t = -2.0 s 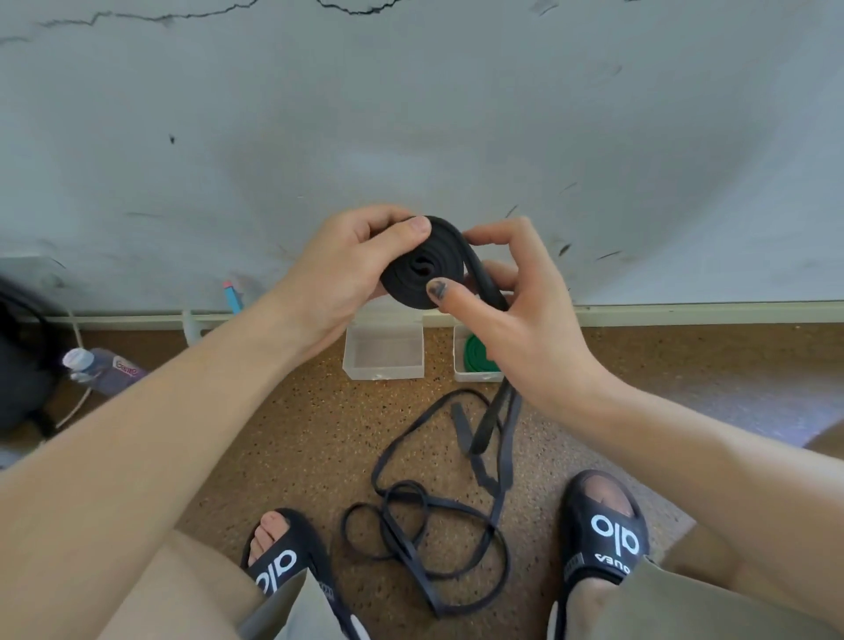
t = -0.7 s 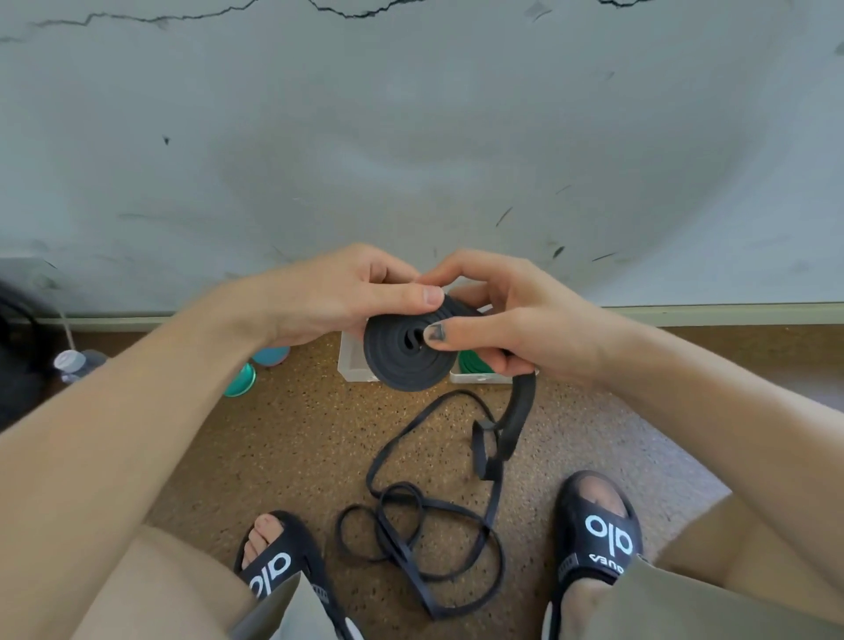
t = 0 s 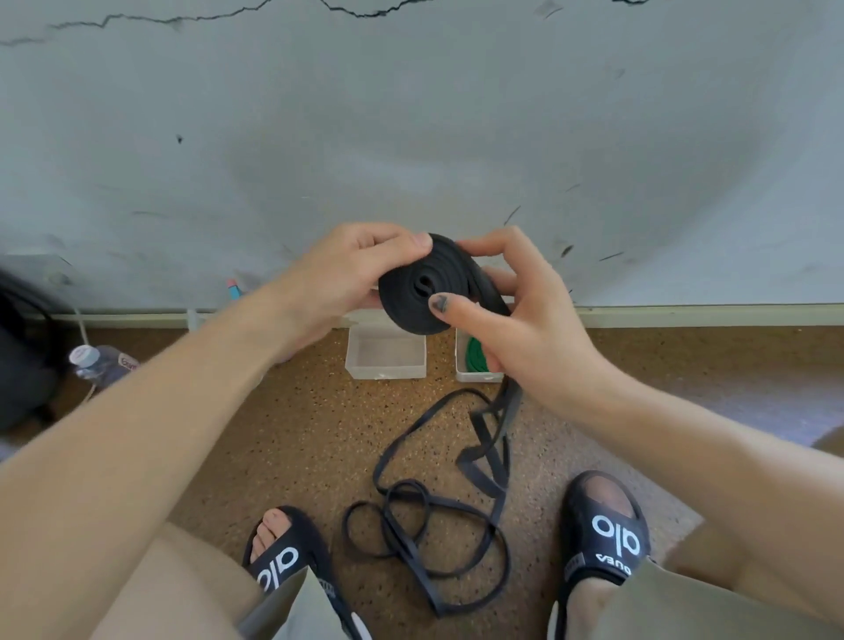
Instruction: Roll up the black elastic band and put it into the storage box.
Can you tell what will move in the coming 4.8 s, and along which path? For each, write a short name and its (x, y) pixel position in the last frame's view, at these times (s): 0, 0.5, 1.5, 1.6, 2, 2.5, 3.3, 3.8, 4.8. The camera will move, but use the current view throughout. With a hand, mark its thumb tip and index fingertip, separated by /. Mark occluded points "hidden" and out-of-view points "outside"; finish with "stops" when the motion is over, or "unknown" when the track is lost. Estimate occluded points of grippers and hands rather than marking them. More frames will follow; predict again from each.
wide black elastic band: (426, 284) (398, 281) (426, 285) (427, 299) (402, 285) (415, 305) (419, 270) (422, 347) (427, 323)
left hand: (432, 239)/(442, 265) (406, 232)/(419, 254) (434, 234)/(444, 257) (451, 254)/(450, 271) (410, 228)/(423, 254) (437, 270)/(441, 277) (426, 229)/(439, 236) (454, 295)/(448, 323) (448, 294)/(457, 289)
right hand: (440, 297)/(457, 262) (463, 270)/(452, 238) (448, 292)/(460, 260) (452, 298)/(453, 266) (454, 291)/(455, 227) (447, 303)/(436, 253) (438, 299)/(461, 243) (444, 334)/(437, 309) (445, 293)/(432, 285)

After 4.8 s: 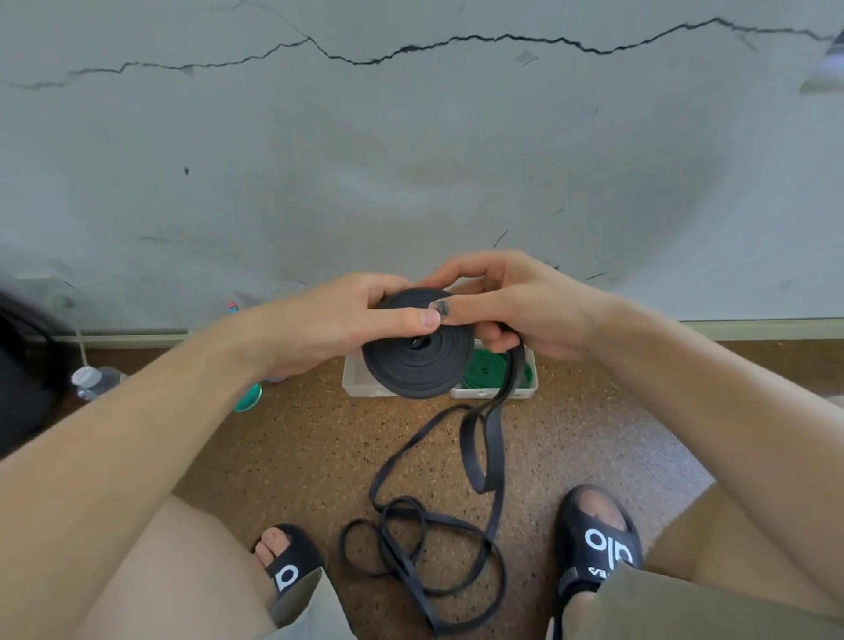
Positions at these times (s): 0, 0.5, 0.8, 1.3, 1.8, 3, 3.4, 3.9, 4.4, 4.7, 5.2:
wide black elastic band: (419, 343) (414, 309) (400, 296) (417, 308) (392, 317) (403, 331) (407, 343) (388, 330) (414, 379) (418, 383) (406, 363)
left hand: (439, 317)/(448, 311) (418, 277)/(423, 273) (400, 263)/(407, 256) (426, 278)/(420, 272) (392, 260)/(402, 276) (406, 258)/(422, 302) (427, 275)/(441, 300) (397, 261)/(406, 308) (433, 292)/(447, 324) (440, 306)/(418, 346) (420, 293)/(424, 324)
right hand: (436, 315)/(424, 308) (459, 279)/(447, 259) (471, 267)/(468, 258) (441, 306)/(435, 272) (467, 302)/(453, 267) (424, 325)/(431, 294) (434, 342)/(405, 286) (454, 314)/(449, 295) (433, 336)/(437, 332) (429, 340)/(434, 338) (435, 330)/(425, 313)

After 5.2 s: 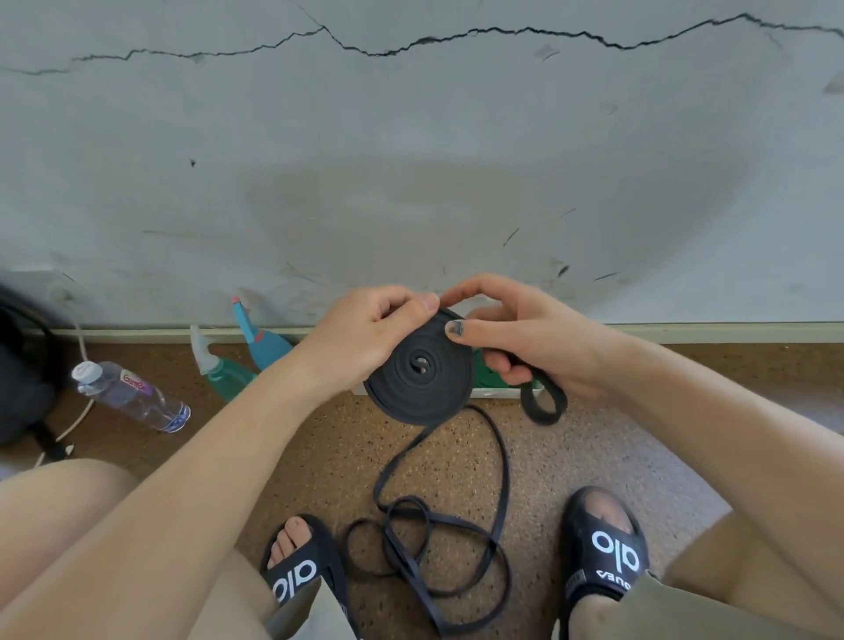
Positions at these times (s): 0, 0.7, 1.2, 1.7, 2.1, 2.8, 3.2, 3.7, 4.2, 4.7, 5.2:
wide black elastic band: (421, 364) (394, 319) (392, 337) (394, 359) (386, 359) stops
left hand: (436, 293)/(438, 325) (374, 254)/(390, 283) (366, 319)/(379, 324) (382, 341)/(365, 340) (378, 365)/(367, 353) (379, 376)/(375, 357) (382, 373)/(382, 356) (388, 374)/(389, 357) (380, 372)/(388, 357) (374, 372)/(376, 364) (380, 368)/(366, 368)
right hand: (451, 332)/(441, 314) (448, 284)/(449, 311) (402, 318)/(413, 316) (408, 350)/(419, 352) (399, 349)/(411, 349) (399, 352)/(406, 349) (397, 360)/(405, 352) (393, 346)/(407, 345) (385, 353)/(410, 363) (397, 348)/(411, 362) (404, 356)/(410, 353)

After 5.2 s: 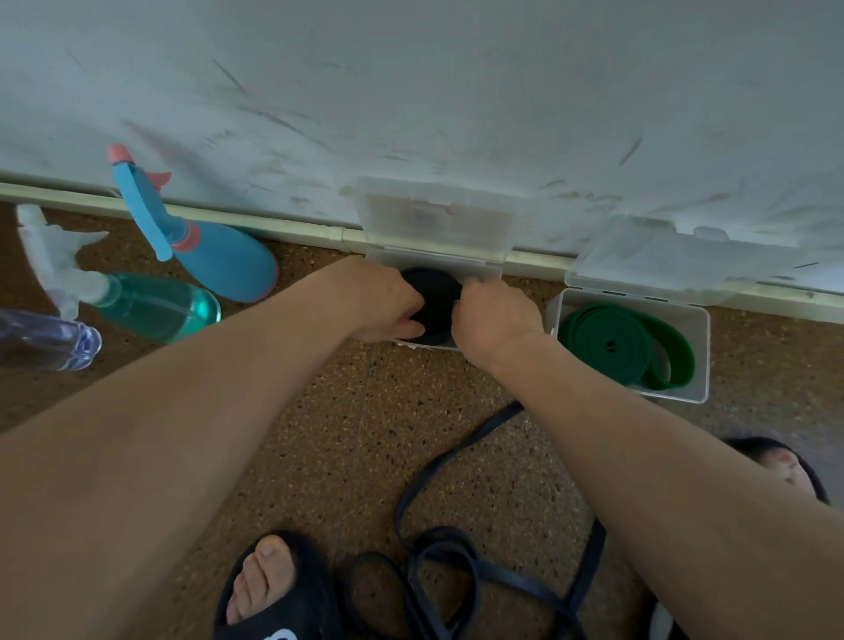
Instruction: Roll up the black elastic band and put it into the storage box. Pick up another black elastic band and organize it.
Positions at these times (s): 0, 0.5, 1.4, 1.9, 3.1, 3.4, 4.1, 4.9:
wide black elastic band: (433, 303) (437, 297) (434, 323) stops
left hand: (422, 326)/(396, 318) (427, 330)/(418, 328) (435, 473)/(432, 460) (466, 473)/(453, 415) unknown
right hand: (465, 303)/(473, 294) (461, 320)/(453, 310) (464, 489)/(436, 438) (478, 423)/(468, 393) unknown

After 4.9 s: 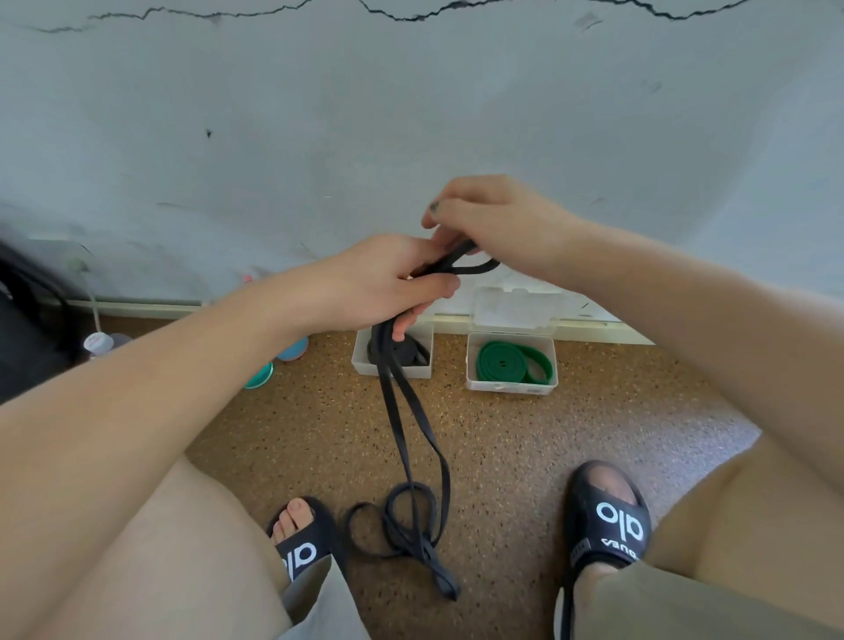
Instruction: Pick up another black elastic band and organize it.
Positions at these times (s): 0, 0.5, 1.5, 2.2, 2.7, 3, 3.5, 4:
thin black elastic band: (397, 383) (406, 379) (392, 369) (417, 279) (408, 268) (413, 268) (418, 262) (357, 289)
left hand: (454, 279)/(439, 300) (446, 292)/(432, 294) (445, 277)/(434, 292) (440, 296)/(426, 288) (433, 289)/(407, 284) (428, 291)/(415, 284) (429, 282)/(421, 276) (395, 239)/(391, 258)
right hand: (434, 209)/(429, 233) (442, 203)/(448, 211) (430, 225)/(437, 262) (521, 108)/(536, 126) (508, 126)/(521, 149) (512, 126)/(523, 150) (520, 126)/(532, 148) (503, 249)/(506, 246)

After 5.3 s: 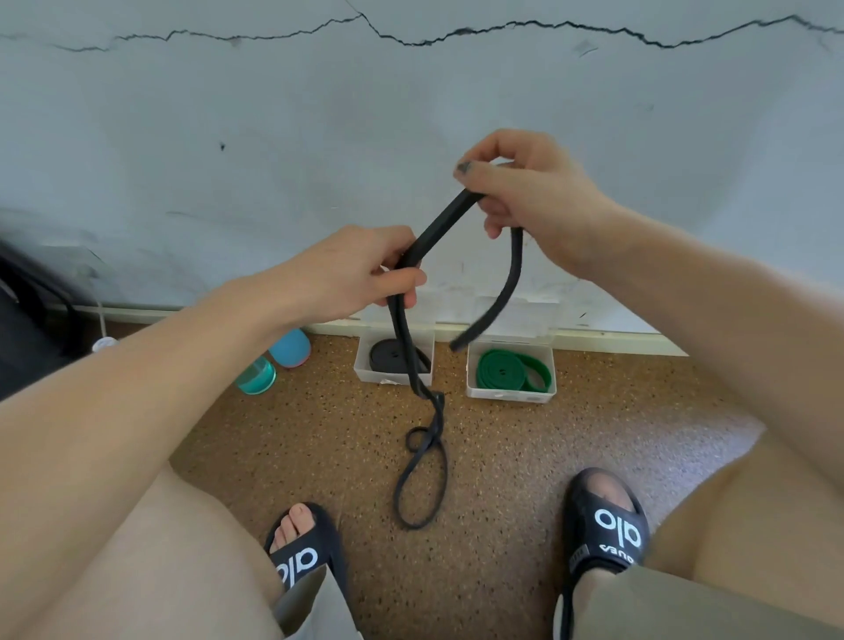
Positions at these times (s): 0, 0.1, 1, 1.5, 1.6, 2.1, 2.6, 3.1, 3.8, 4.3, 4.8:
thin black elastic band: (398, 303) (408, 267) (414, 266) (410, 252) (413, 246) (456, 191) (429, 239) (417, 250) (443, 212) (489, 198) (495, 238)
left hand: (423, 277)/(413, 281) (421, 286)/(409, 293) (436, 276)/(432, 289) (414, 277)/(416, 277) (415, 273)/(410, 276) (398, 263)/(396, 266) (418, 251)/(404, 265) (412, 275)/(413, 276) (402, 271)/(393, 285) (384, 281)/(377, 302) (371, 295)/(367, 309)
right hand: (460, 173)/(466, 179) (478, 149)/(486, 155) (425, 214)/(403, 276) (410, 215)/(414, 223) (417, 204)/(423, 212) (513, 111)/(525, 114) (472, 196)/(458, 272) (411, 219)/(408, 222) (443, 170)/(450, 169) (550, 160)/(552, 164) (549, 202)/(550, 220)

